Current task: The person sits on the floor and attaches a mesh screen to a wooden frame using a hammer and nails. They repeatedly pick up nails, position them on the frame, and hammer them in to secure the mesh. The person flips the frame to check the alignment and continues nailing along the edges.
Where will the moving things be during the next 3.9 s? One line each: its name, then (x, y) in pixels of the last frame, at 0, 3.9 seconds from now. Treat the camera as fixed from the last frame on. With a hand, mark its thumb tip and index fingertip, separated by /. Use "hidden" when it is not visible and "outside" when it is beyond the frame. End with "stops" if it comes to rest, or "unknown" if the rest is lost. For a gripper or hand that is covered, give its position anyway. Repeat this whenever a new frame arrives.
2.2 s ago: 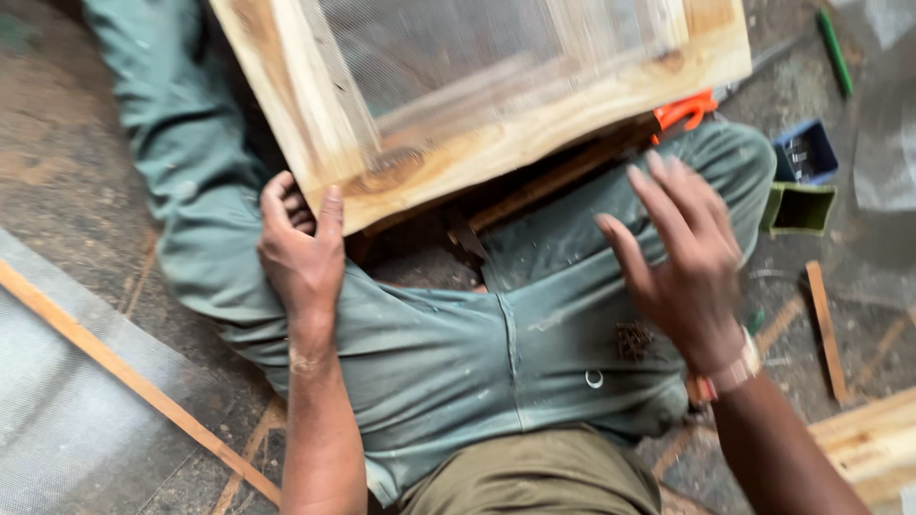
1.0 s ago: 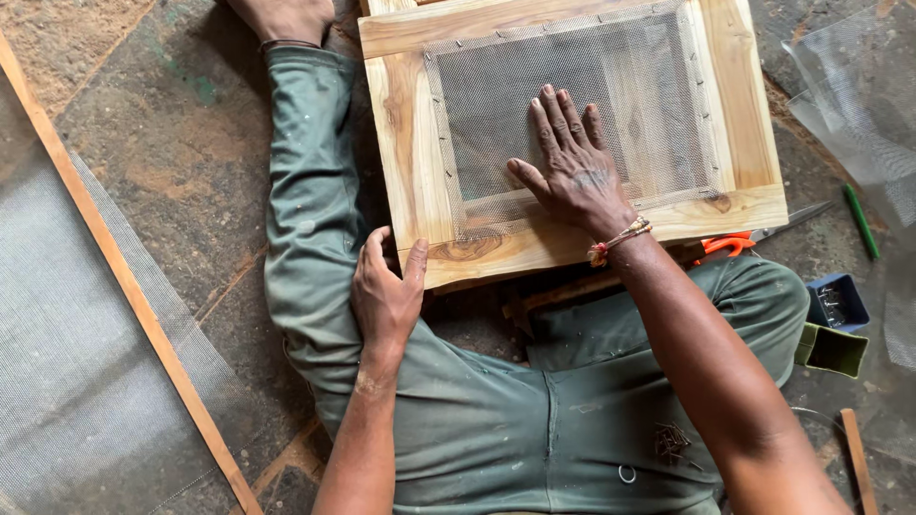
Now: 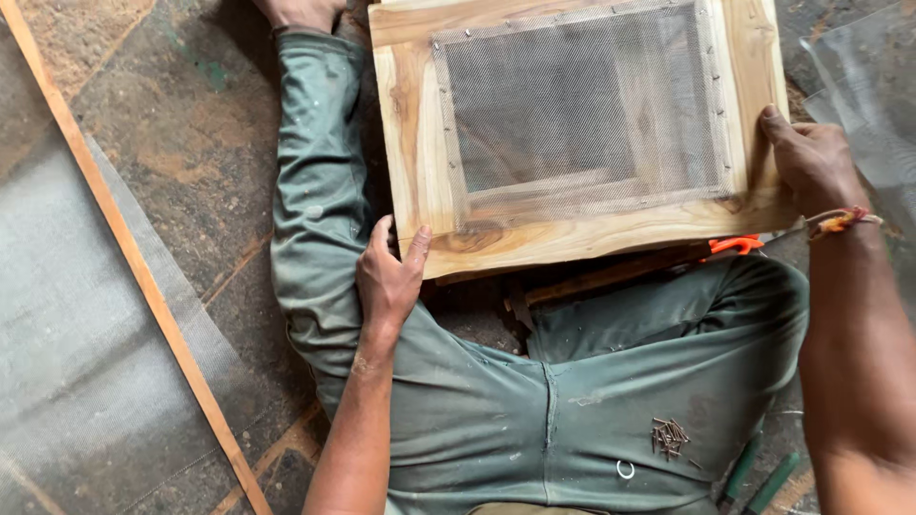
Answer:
wooden frame with nailed mesh: (580, 112) outside
left hand: (425, 229)/(401, 221) (433, 156)/(411, 129)

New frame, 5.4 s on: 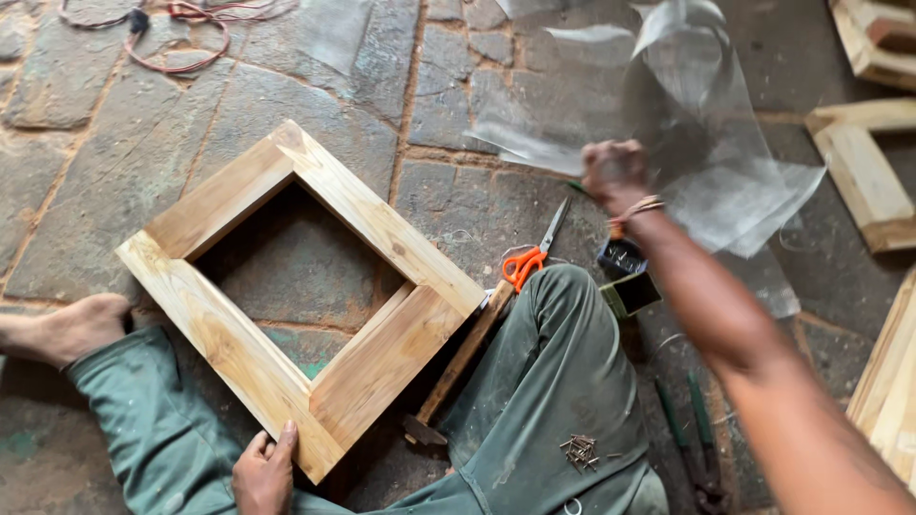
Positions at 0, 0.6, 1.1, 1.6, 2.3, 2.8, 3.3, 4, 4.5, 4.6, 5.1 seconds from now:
plain wooden frame: (301, 286) (308, 283) (315, 286) (314, 292) (319, 303) stops
cut piece of wire mesh: hidden hidden (679, 78) (328, 247) (319, 282) (328, 300) (313, 300) (308, 299) (312, 292) (314, 296) (322, 308)
left hand: (291, 424)/(285, 434) (289, 413)/(274, 416) (276, 409)/(255, 401) (266, 422)/(271, 412) (301, 342)/(283, 325) (296, 355)/(243, 326) (293, 365)/(233, 347) (294, 364)/(237, 355) (319, 392)/(264, 356) (324, 410)/(266, 358) (323, 399)/(266, 348)
right hand: (596, 163)/(591, 166) outside/(789, 1) outside (394, 235)/(392, 232) (376, 373)/(371, 381) (390, 248)/(393, 220) (376, 252)/(368, 240) (367, 261)/(356, 245) (361, 258)/(356, 246) (365, 259)/(360, 249) (374, 286)/(372, 258)

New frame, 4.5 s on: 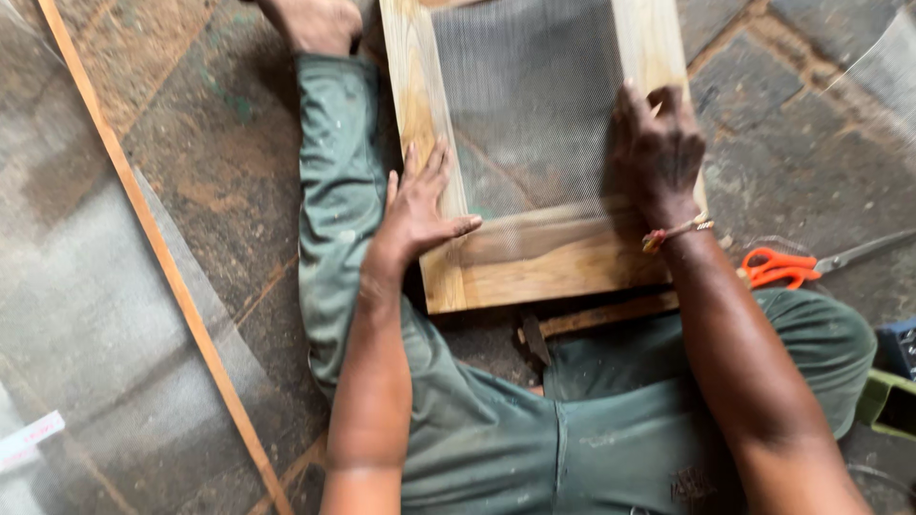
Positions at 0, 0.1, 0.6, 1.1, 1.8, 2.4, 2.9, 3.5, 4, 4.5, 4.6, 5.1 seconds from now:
cut piece of wire mesh: (537, 114) (535, 120) (534, 140) (537, 156) (541, 160) (536, 157) (537, 134) (532, 131) (548, 137) (534, 141) (537, 142) (533, 153)
left hand: (474, 223)/(447, 149) (468, 244)/(448, 153) (472, 232)/(454, 143) (473, 222)/(458, 141) (478, 212)/(451, 126) (476, 186)/(445, 117) (456, 66)/(448, 33) (454, 65)/(423, 23) (541, 149)/(541, 99) (587, 263)/(594, 198) (587, 263)/(597, 202) (587, 264)/(604, 216)
right hand: (620, 110)/(628, 90) (622, 113)/(627, 96) (608, 155)/(636, 120) (602, 178)/(642, 129) (631, 192)/(656, 148) (626, 197)/(638, 158) (625, 204)/(634, 161) (620, 203)/(632, 158) (620, 200)/(632, 160) (616, 194)/(628, 153) (616, 195)/(630, 155) (625, 210)/(628, 161)

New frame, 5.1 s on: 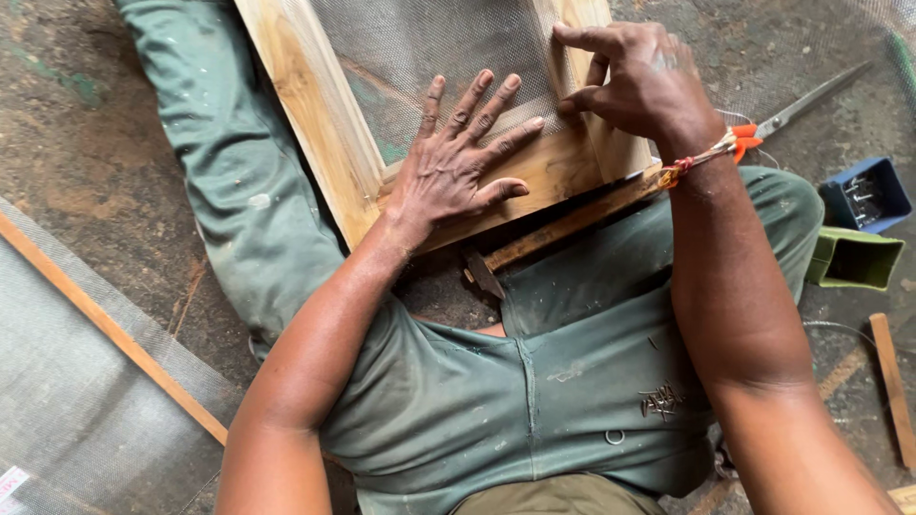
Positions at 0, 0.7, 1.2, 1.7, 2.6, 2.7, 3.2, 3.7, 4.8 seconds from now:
cut piece of wire mesh: (437, 60) (446, 93) (449, 103) (451, 97) (448, 100) stops
right hand: (569, 105)/(561, 37) (581, 112)/(600, 105) stops

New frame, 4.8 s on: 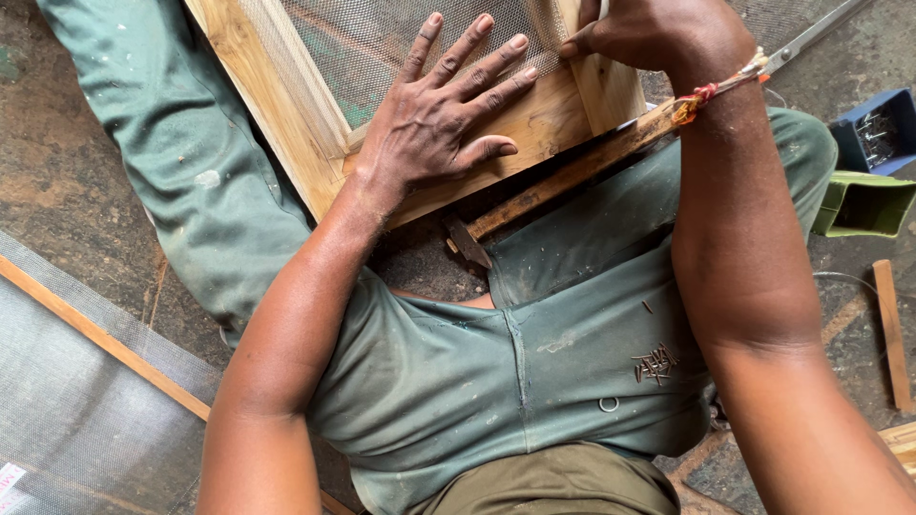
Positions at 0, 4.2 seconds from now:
left hand: (520, 145)/(536, 69) (637, 209)/(651, 186)
right hand: (569, 43)/(583, 27) (570, 73)/(574, 64)

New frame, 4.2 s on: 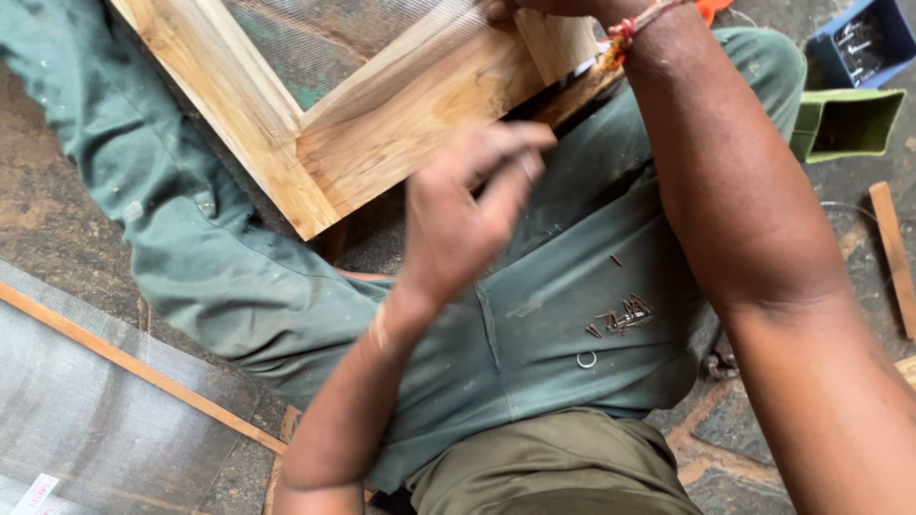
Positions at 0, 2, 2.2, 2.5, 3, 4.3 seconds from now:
cut piece of wire mesh: (343, 31) hidden hidden hidden (339, 18) outside
wooden-handled hammer: (561, 109) (561, 109) (561, 109) (561, 109) (561, 109) (461, 194)
small metal nail: hidden (474, 23) (477, 21) (478, 13) (481, 3) outside
left hand: (529, 165)/(538, 140) (484, 23)/(492, 3) (483, 19)/(490, 2) (481, 16)/outside (486, 15)/outside outside

